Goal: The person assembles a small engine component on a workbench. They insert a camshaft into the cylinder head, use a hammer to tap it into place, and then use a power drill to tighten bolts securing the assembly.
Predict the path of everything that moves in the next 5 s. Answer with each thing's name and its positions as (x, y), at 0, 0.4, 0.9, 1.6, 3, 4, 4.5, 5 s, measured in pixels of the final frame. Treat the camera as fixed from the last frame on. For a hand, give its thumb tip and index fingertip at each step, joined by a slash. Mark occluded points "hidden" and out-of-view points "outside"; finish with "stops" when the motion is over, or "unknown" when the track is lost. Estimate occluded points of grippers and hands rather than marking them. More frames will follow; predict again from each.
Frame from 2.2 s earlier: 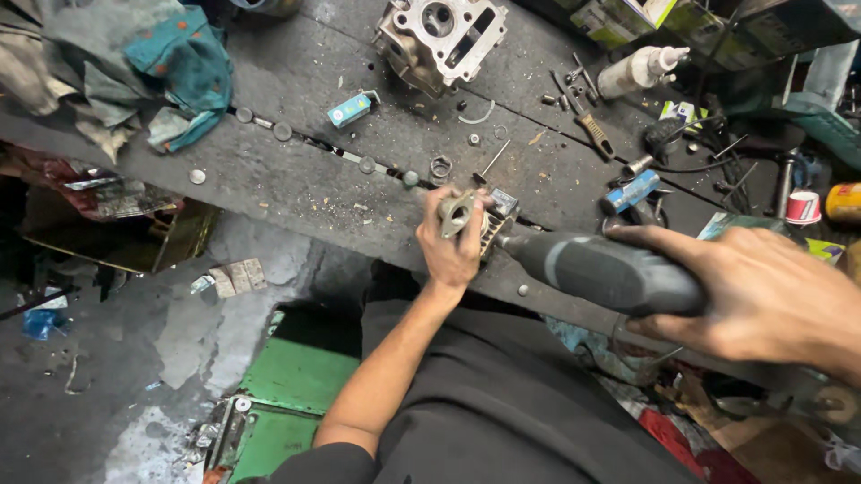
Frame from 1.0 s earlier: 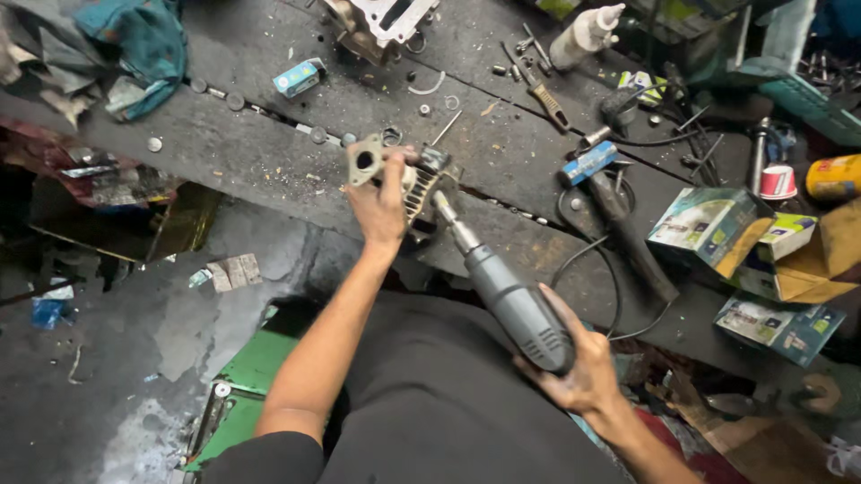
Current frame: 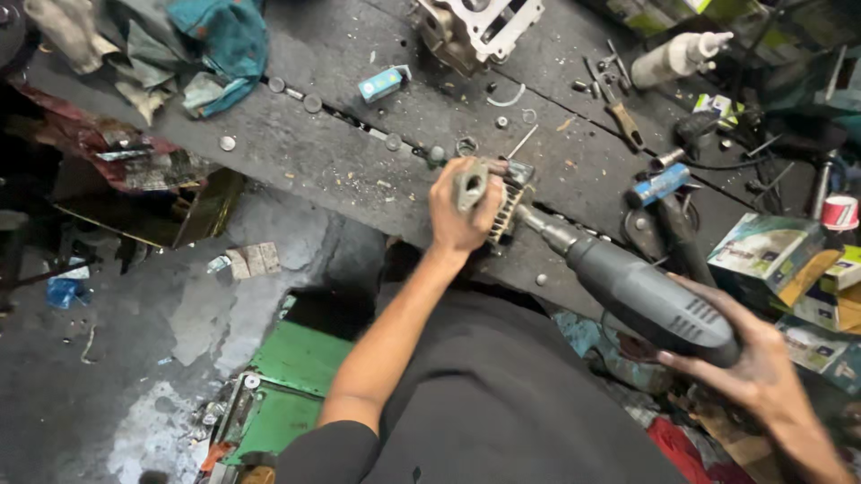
grey corded power drill: (643, 296) (644, 246) (595, 244) (657, 297) (631, 254) (601, 309) (616, 339) (622, 309)
left hand: (493, 179)/(499, 169) (500, 179)/(499, 168) (499, 174)/(498, 165) (484, 167)/(489, 160) (478, 165)/(480, 158) (460, 165)/(462, 157) (485, 169)/(504, 158) (499, 174)/(519, 166)
right hand: (663, 360)/(677, 283) (669, 309)/(658, 214) (646, 301)/(623, 196) (691, 365)/(714, 300) (640, 314)/(644, 220) (606, 376)/(643, 302) (621, 404)/(656, 339) (641, 377)/(648, 273)

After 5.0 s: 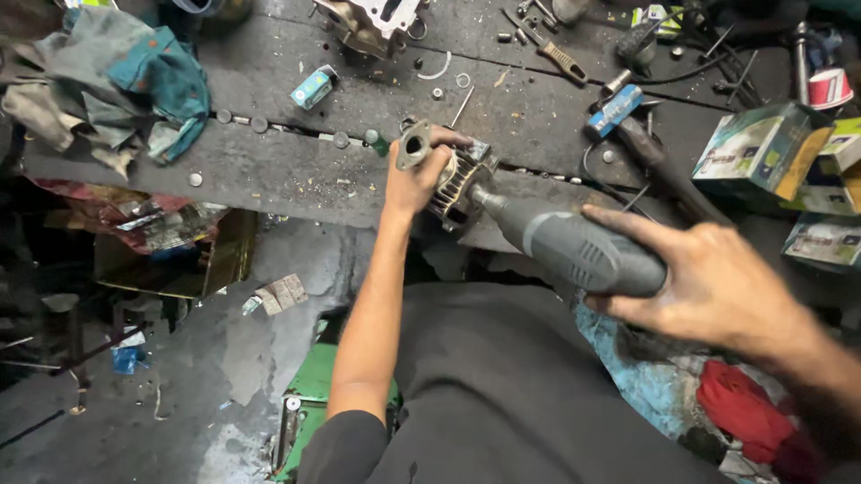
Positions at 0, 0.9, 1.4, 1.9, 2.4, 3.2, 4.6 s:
grey corded power drill: (572, 246) (577, 262) (595, 276) (589, 252) (597, 181) (567, 259) (646, 280)
left hand: (444, 151)/(461, 139) (446, 155)/(461, 141) (424, 148)/(440, 136) (425, 149)/(439, 137) (436, 151)/(444, 140) (425, 150)/(437, 138) (445, 236)/(405, 195)
right hand: (601, 305)/(590, 206) (600, 324)/(589, 229) (602, 334)/(630, 267) (615, 306)/(629, 247) (626, 224)/(618, 172) (599, 320)/(598, 215) (685, 334)/(667, 304)

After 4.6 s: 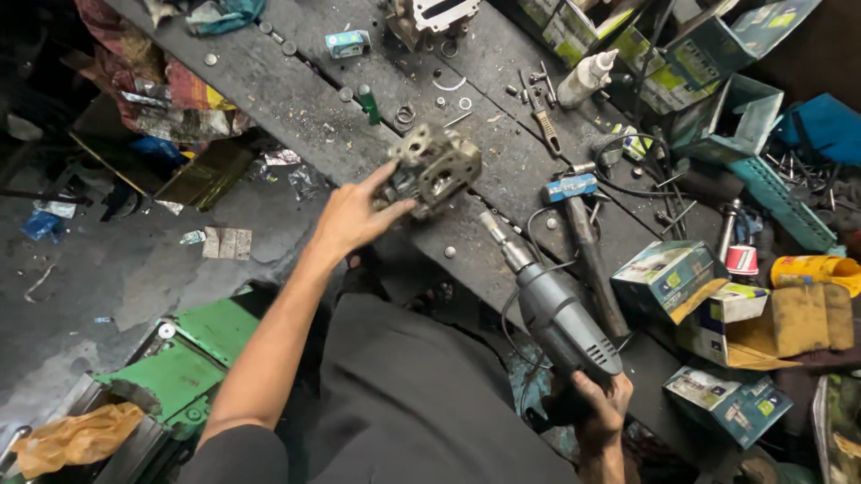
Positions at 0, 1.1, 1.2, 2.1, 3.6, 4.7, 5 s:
grey corded power drill: (562, 320) (439, 247) (432, 254) (418, 290) (480, 276) (486, 245) (459, 255)
finned cylinder head with intake pipe: (436, 167) (431, 126) (432, 128) (440, 136) (431, 123) (422, 122) (422, 121)
left hand: (407, 209)/(390, 162) (404, 175)/(409, 121) (404, 175)/(411, 120) (402, 168)/(420, 120) (396, 141)/(414, 103) (382, 140)/(400, 111) (381, 141)/(399, 111)
right hand: (578, 377)/(573, 351) (430, 308)/(473, 221) (419, 326)/(459, 232) (389, 328)/(444, 309) (468, 328)/(508, 290) (504, 284)/(493, 283) (453, 298)/(485, 268)

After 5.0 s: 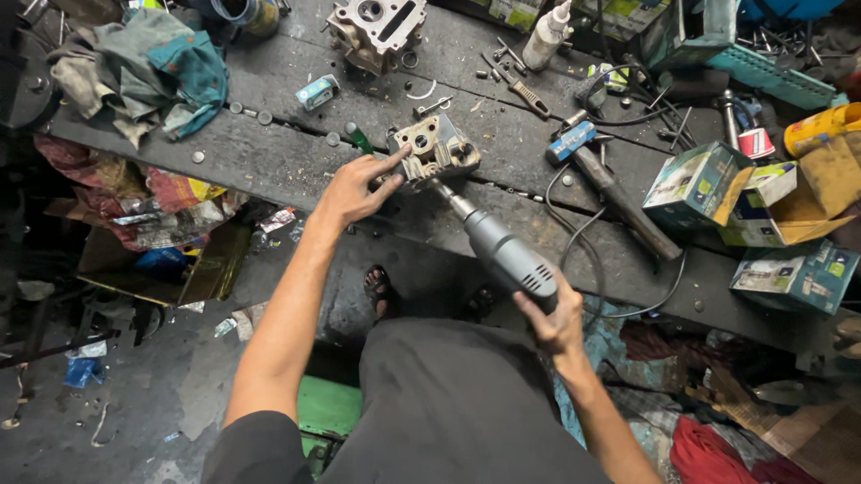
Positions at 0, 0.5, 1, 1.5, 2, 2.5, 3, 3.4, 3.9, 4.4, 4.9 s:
grey corded power drill: (509, 255) (507, 283) (556, 311) (551, 315) (542, 280) (558, 219) (497, 295) (561, 312) (510, 301) (482, 313) (555, 308)
finned cylinder head with intake pipe: (430, 149) (422, 151) (431, 153) (433, 185) (450, 194) (459, 191) (457, 191) (457, 197) stops
left hand: (400, 180)/(407, 148) (380, 188)/(368, 145) (393, 146)/(388, 117) (482, 176)/(480, 160) (466, 167)/(468, 155) (467, 168)/(473, 161) (465, 170)/(472, 161) (464, 168)/(470, 160) (462, 168)/(466, 159) (455, 164)/(456, 154) (466, 174)/(473, 161)
right hand: (519, 296)/(536, 259) (511, 330)/(538, 286) (557, 361)/(587, 320) (548, 363)/(581, 324) (558, 328)/(572, 285) (579, 241)/(573, 216) (508, 364)/(510, 268) (559, 364)/(588, 323) (505, 352)/(539, 294) (491, 368)/(511, 301) (558, 359)/(584, 309)

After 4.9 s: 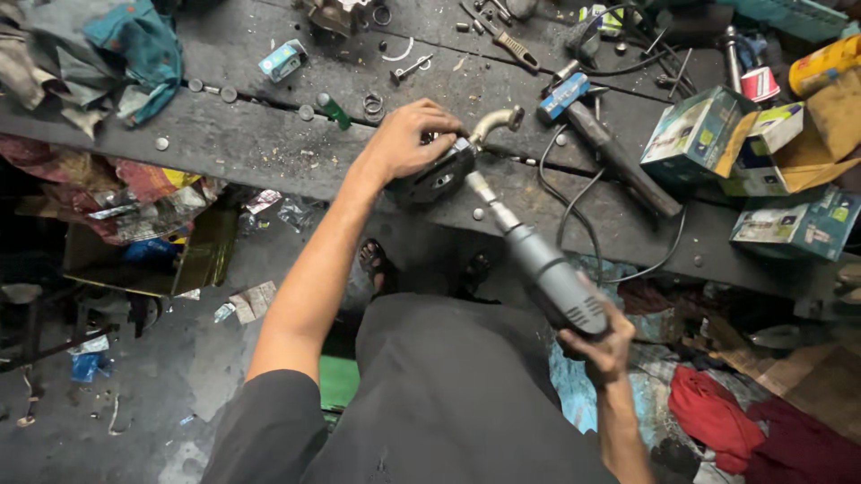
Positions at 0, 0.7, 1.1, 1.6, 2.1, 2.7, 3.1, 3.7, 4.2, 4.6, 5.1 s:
grey corded power drill: (553, 278) (562, 221) (532, 267) (528, 271) (532, 273) (610, 292) (622, 300) (543, 249) (564, 160) (518, 97) (538, 206)
finned cylinder head with intake pipe: (437, 168) (447, 168) (443, 170) (443, 167) (443, 169) (440, 167) (441, 165) (418, 142) (426, 146) stops
left hand: (452, 141)/(459, 127) (464, 141)/(473, 134) (454, 137)/(459, 129) (445, 129)/(450, 123) (446, 129)/(452, 125) (502, 101)/(478, 104) (456, 87)/(462, 76) (397, 109)/(398, 100) (414, 116)/(419, 106) (415, 115)/(417, 107) (405, 105)/(408, 103)
right hand: (557, 331)/(583, 278) (611, 237)/(585, 246) (553, 315)/(562, 279) (545, 321)/(551, 268) (542, 322)/(549, 276) (614, 356)/(610, 329) (627, 360)/(615, 338) (567, 307)/(572, 265) (605, 186)/(588, 145) (534, 114)/(544, 67) (553, 258)/(552, 175)

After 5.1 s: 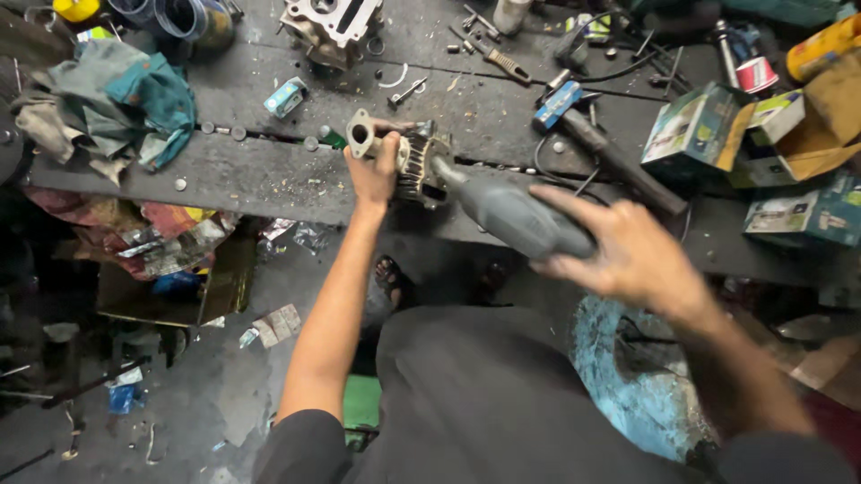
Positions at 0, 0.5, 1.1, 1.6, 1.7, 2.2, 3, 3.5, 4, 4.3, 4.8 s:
grey corded power drill: (525, 222) (634, 290) (592, 296) (549, 283) (553, 282) (555, 288) (556, 302) (545, 294) stops
finned cylinder head with intake pipe: (417, 164) (455, 195) (441, 167) (437, 156) stops
left hand: (394, 133)/(397, 130) (440, 116)/(446, 126) (447, 114)/(426, 110) (442, 109)/(414, 108) (443, 109)/(416, 107) (444, 101)/(416, 100) (441, 100)/(413, 96) (438, 105)/(414, 98) (441, 106)/(416, 95) (445, 102)/(416, 94) (447, 99)/(413, 92)
right hand: (542, 271)/(535, 190) (652, 351)/(656, 346) (629, 351)/(623, 293) (570, 336)/(582, 278) (569, 333)/(583, 278) (570, 332)/(585, 286) (572, 357)/(590, 306) (552, 338)/(582, 300) (545, 331)/(583, 297) stops

